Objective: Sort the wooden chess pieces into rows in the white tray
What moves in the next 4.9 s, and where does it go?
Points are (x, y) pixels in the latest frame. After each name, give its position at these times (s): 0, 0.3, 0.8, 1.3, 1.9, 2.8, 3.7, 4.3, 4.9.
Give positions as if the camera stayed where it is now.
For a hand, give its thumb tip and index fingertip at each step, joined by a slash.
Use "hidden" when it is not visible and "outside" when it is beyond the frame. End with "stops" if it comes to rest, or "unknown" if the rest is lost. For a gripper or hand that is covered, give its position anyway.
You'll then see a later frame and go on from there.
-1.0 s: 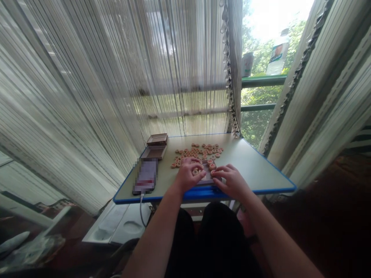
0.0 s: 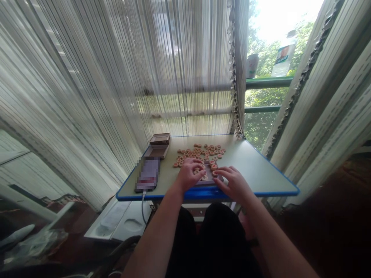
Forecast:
left hand: (204, 171)/(204, 172) (204, 171)/(204, 171) (195, 147)/(204, 145) (188, 148)/(189, 145) (188, 151)/(189, 152) (180, 149)/(182, 148) (189, 151)/(194, 151) (182, 151)/(187, 150) (180, 160)/(178, 159)
right hand: (215, 179)/(212, 175) (215, 179)/(213, 174) (211, 151)/(207, 149) (199, 150)/(195, 150) (191, 153)/(187, 154) (202, 146)/(200, 146) (199, 148)/(196, 145) (199, 148)/(196, 149) (192, 153)/(189, 155)

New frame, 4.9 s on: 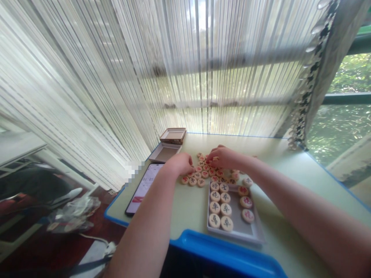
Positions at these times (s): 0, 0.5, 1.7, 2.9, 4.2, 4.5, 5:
left hand: (193, 172)/(192, 168) (198, 172)/(194, 165) (204, 160)/(206, 160) (194, 158)/(197, 156) (201, 168)/(194, 170) stops
right hand: (212, 164)/(207, 164) (211, 164)/(206, 165) (213, 160)/(208, 159) (211, 162)/(210, 160) (211, 171)/(208, 169) (217, 173)/(214, 172) (215, 174)/(213, 172)

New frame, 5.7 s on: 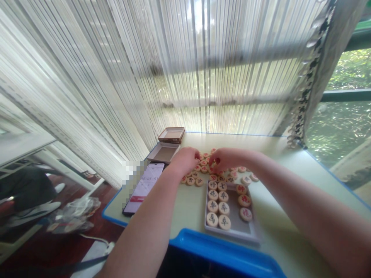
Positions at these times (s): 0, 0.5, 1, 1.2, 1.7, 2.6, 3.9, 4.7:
round wooden chess piece with red character: (217, 161) (223, 152) (255, 204) (246, 205) (245, 209) (249, 211) (246, 209) (246, 209)
left hand: (199, 161)/(200, 161) (210, 158)/(209, 159) (248, 199)/(251, 195) (246, 208)/(247, 203) (242, 213)/(242, 210) (239, 214)/(244, 216) (223, 158)/(228, 154) (234, 153)/(235, 153)
right hand: (215, 171)/(210, 168) (220, 160)/(222, 158) (257, 213)/(256, 206) (251, 212)/(250, 207) (251, 212)/(249, 208) (252, 218)/(250, 209) (254, 167)/(246, 162) (261, 156)/(255, 154)

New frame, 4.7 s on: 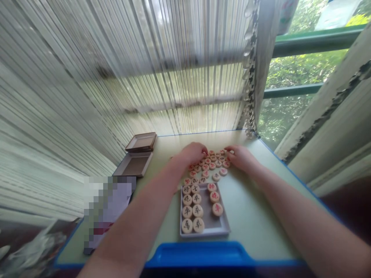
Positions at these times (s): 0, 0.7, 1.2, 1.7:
round wooden chess piece: hidden hidden (198, 158) (205, 151)
left hand: (205, 154)/(207, 153) (189, 164)/(193, 157) (194, 165)/(198, 162) (210, 152)/(204, 152)
right hand: (228, 152)/(223, 151) (209, 160)/(203, 158) (211, 160)/(206, 159) (210, 158)/(210, 153)

